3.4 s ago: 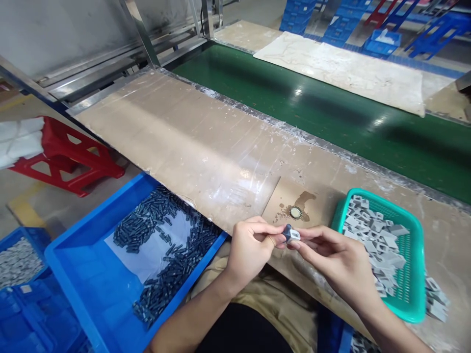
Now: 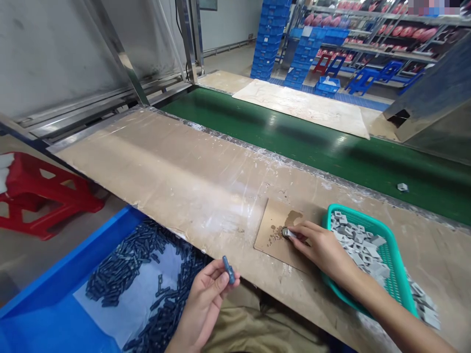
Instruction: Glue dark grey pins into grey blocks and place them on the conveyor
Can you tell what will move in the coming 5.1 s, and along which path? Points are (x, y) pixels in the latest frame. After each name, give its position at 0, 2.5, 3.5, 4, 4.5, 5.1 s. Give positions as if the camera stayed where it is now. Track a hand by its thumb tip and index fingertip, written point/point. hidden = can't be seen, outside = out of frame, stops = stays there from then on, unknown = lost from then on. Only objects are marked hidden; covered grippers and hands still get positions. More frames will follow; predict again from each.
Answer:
dark grey pin: (229, 270) (422, 157) (459, 182) stops
grey block: (287, 232) (424, 162) (449, 184) stops
dark grey pin: hidden hidden hidden hidden (222, 278) (258, 255)
grey block: hidden hidden hidden hidden (371, 233) (292, 232)
right hand: (294, 236)/(287, 233) (372, 164)/(373, 161) (365, 252)/(356, 249) (367, 253)/(363, 250) (366, 235)/(350, 225) (296, 234)/(287, 231)

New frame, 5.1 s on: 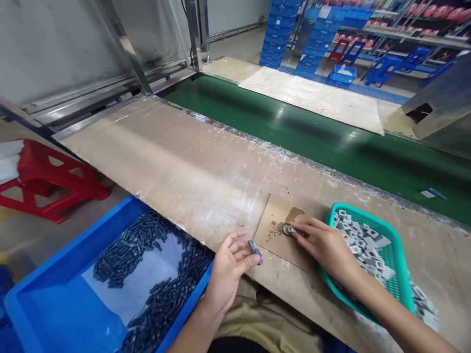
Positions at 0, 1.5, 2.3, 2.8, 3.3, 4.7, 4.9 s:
dark grey pin: (255, 252) outside stops
grey block: (291, 229) outside stops
dark grey pin: hidden hidden (161, 280) (227, 272) (272, 251) (444, 205) (444, 205)
grey block: hidden hidden (361, 252) (292, 228) (303, 246) (448, 208) (448, 208)
grey block: hidden hidden hidden hidden hidden (357, 245) (328, 230)
left hand: (261, 255)/(248, 235) (171, 269)/(160, 260) (159, 276)/(159, 269) (230, 270)/(229, 264) (278, 252)/(275, 245) unknown
right hand: (295, 231)/(286, 228) (373, 185)/(369, 186) (362, 257)/(343, 242) (294, 230)/(288, 225) (304, 249)/(301, 239) (345, 246)/(343, 241) (325, 232)/(318, 226)

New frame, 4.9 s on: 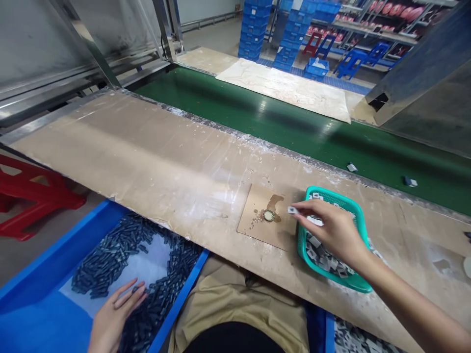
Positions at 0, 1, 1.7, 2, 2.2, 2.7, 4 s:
dark grey pin: (137, 288) (250, 238) (286, 175) (343, 152) stops
grey block: (293, 210) (263, 248) (291, 178) (346, 151) stops
dark grey pin: hidden hidden hidden hidden hidden (142, 286) (256, 236)
grey block: hidden hidden hidden hidden hidden (320, 209) (269, 223)
left hand: (143, 284)/(139, 281) (262, 234)/(264, 226) (242, 221)/(227, 198) (161, 261)/(147, 248) (157, 304)/(163, 289) (144, 290)/(141, 288) (256, 238)/(256, 236)
right hand: (298, 215)/(293, 210) (277, 256)/(282, 245) (295, 181)/(299, 178) (340, 154)/(344, 156) (324, 199)/(326, 198) (319, 213)/(316, 205) (274, 228)/(273, 223)

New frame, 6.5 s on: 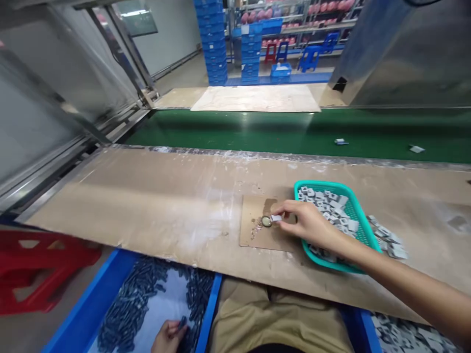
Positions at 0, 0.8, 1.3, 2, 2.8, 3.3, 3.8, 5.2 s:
dark grey pin: (182, 323) (184, 282) hidden hidden (300, 143) (312, 152) stops
grey block: (276, 218) hidden (130, 306) hidden (304, 145) (310, 150) stops
dark grey pin: hidden hidden hidden hidden hidden hidden (176, 339) (207, 264)
grey block: hidden hidden hidden hidden hidden (302, 200) (289, 207) (223, 255)
left hand: (187, 324)/(180, 326) (235, 264)/(234, 253) (247, 259)/(241, 261) (242, 240)/(247, 230) (151, 275)/(148, 269) unknown
right hand: (280, 220)/(272, 217) (266, 255)/(267, 244) (265, 270)/(265, 263) (262, 237)/(264, 232) (306, 146)/(306, 144) (304, 202)/(308, 202) (304, 200)/(298, 201) (265, 244)/(267, 229)

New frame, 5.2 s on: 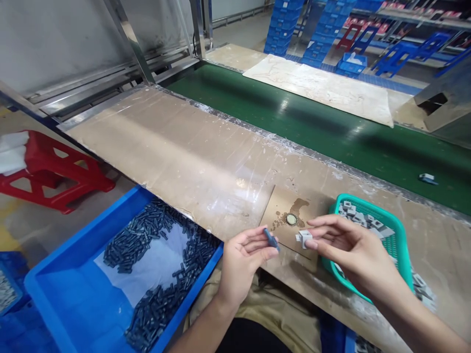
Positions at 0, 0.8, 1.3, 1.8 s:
dark grey pin: (271, 238) (337, 159) (402, 152) (402, 152)
grey block: (305, 237) (343, 161) (402, 148) (402, 148)
left hand: (279, 250)/(267, 228) (242, 219)/(225, 196) (192, 249)/(192, 239) (193, 251)/(190, 249)
right hand: (306, 240)/(308, 226) (334, 166)/(345, 167) (345, 205)/(341, 205) (346, 210)/(344, 204)

